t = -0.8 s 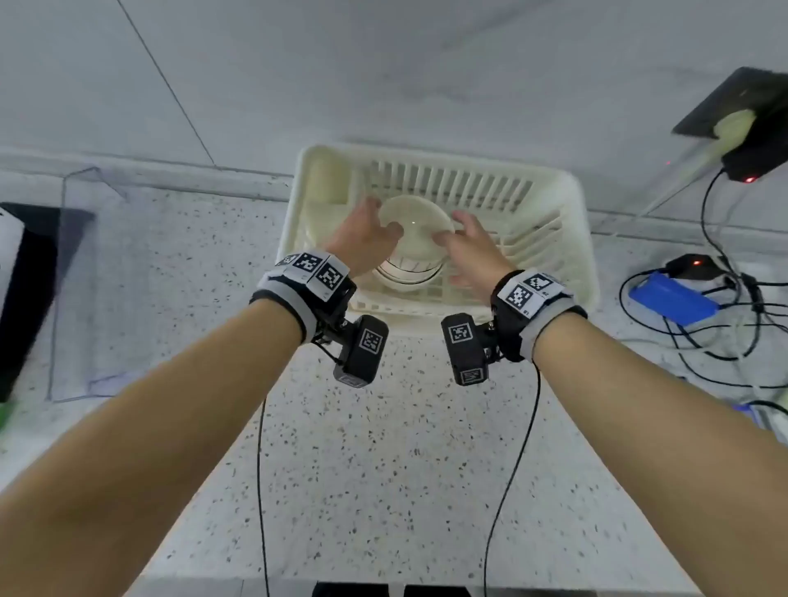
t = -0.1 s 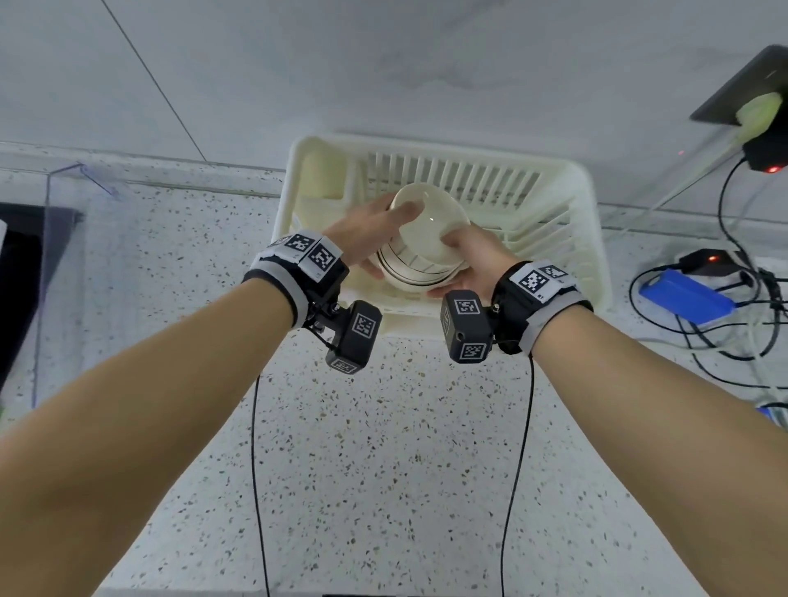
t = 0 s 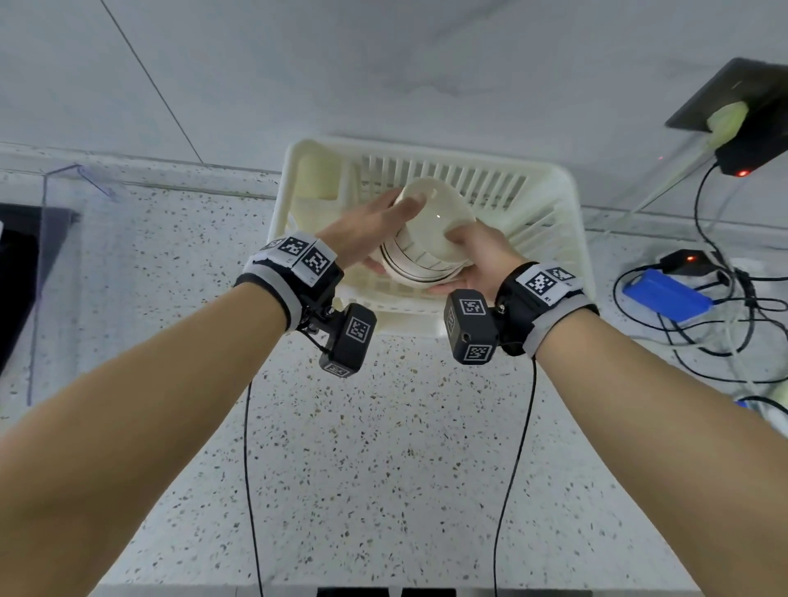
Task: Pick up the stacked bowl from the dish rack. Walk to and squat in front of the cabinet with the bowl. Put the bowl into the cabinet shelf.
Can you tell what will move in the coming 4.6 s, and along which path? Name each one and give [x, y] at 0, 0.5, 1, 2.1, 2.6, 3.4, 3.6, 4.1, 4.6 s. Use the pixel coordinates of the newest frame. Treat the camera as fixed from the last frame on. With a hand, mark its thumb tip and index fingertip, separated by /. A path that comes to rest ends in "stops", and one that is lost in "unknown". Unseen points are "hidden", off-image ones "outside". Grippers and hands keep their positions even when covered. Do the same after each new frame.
stack of white bowls: [426, 231] [492, 288] outside outside [423, 565] [420, 480] [418, 473] [422, 455] [422, 465]
left hand: [421, 194]/[411, 191] [502, 371]/[465, 234] outside outside outside/[406, 541] [425, 512]/[408, 471] [423, 501]/[409, 465] [423, 478]/[411, 441] [427, 479]/[424, 473]
right hand: [449, 239]/[446, 229] [519, 308]/[509, 288] outside outside [445, 565]/[441, 541] [440, 472]/[429, 463] [439, 463]/[428, 457] [443, 455]/[443, 430] [413, 469]/[444, 424]

